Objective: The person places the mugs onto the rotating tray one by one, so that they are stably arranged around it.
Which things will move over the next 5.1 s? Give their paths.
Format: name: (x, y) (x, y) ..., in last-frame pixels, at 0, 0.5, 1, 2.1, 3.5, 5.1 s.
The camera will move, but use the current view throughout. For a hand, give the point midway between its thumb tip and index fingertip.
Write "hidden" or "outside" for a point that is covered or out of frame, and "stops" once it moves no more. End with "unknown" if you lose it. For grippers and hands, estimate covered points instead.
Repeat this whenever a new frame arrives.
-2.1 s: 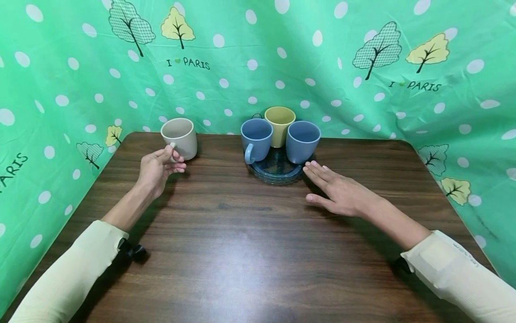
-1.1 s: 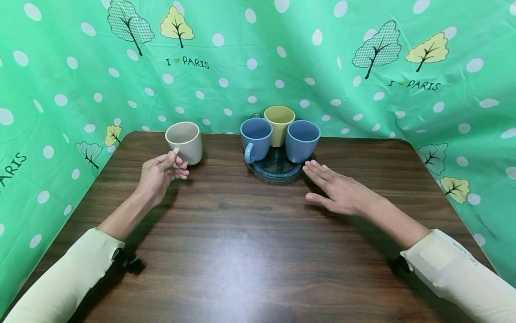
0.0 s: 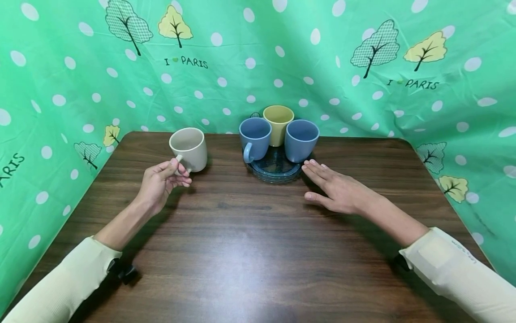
beige ceramic mug: (189, 150) (190, 152) (192, 154) (202, 158) (209, 162) (228, 165)
left hand: (188, 165) (188, 167) (190, 170) (198, 176) (203, 182) (221, 187)

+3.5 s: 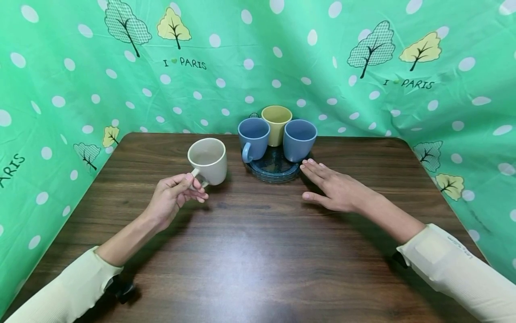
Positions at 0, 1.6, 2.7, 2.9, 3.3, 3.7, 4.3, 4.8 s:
beige ceramic mug: (208, 161) (227, 165) (244, 163) (248, 162) (258, 157) (260, 155) (265, 151) (271, 151)
left hand: (202, 182) (220, 187) (237, 185) (241, 184) (251, 178) (254, 174) (262, 170) (268, 169)

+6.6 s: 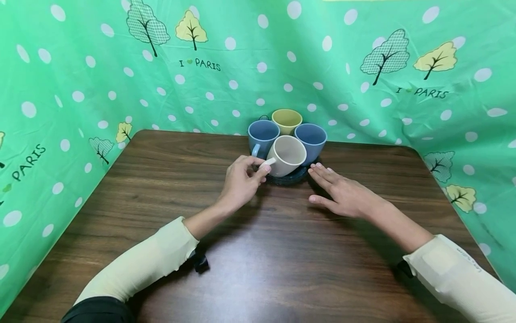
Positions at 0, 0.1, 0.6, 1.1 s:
left hand: (277, 167) (275, 165) (265, 161) (259, 163)

